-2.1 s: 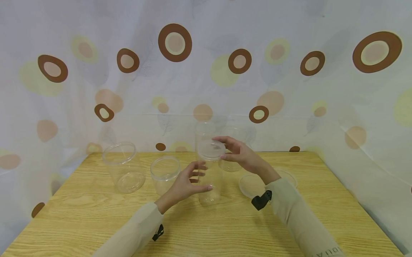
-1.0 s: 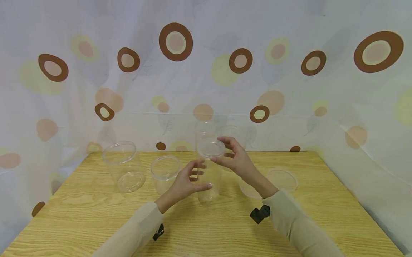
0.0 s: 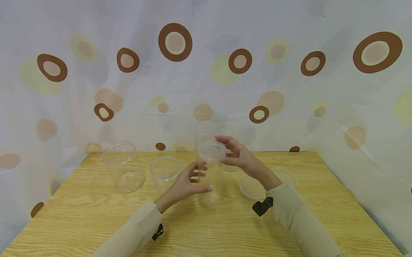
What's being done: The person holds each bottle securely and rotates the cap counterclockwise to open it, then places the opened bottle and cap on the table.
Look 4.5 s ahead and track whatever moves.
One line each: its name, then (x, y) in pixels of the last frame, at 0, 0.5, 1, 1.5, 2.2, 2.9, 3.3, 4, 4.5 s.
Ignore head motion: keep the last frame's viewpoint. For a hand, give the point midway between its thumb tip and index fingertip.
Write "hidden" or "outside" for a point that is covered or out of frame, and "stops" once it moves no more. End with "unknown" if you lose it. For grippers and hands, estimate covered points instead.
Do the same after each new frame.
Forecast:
small clear screw cap: (212, 150) (212, 148) (212, 149) (213, 150) (211, 148) (212, 148) (213, 149) (219, 140) (233, 138)
right hand: (222, 147) (221, 149) (220, 149) (221, 148) (221, 148) (220, 148) (220, 147) (227, 138) (237, 138)

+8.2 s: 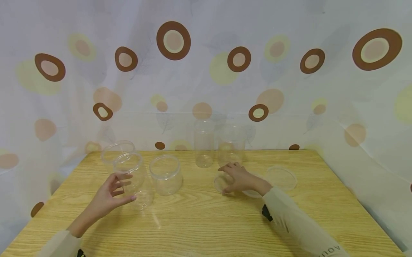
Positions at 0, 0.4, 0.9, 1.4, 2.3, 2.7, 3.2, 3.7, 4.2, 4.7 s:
left hand: (140, 184) (135, 175) (132, 159) (151, 144) (193, 140) (199, 141) (202, 140) (204, 139) stops
right hand: (224, 178) (224, 171) (224, 158) (223, 143) (224, 126) (221, 125) (215, 125) stops

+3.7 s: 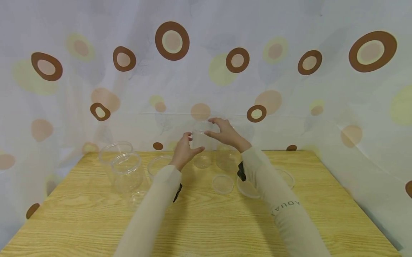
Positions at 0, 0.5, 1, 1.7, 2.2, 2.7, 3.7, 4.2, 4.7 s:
tall clear plastic bottle: (202, 145) (202, 146) (202, 146) (203, 149) (206, 159) (207, 168) (208, 174) stops
small clear screw cap: (202, 126) (203, 126) (203, 125) (204, 127) (209, 134) (211, 141) (209, 146) stops
left hand: (203, 140) (204, 139) (204, 137) (206, 140) (209, 149) (211, 157) (211, 161) stops
right hand: (212, 126) (211, 127) (212, 125) (213, 127) (216, 134) (216, 140) (214, 144) (215, 147) (217, 144)

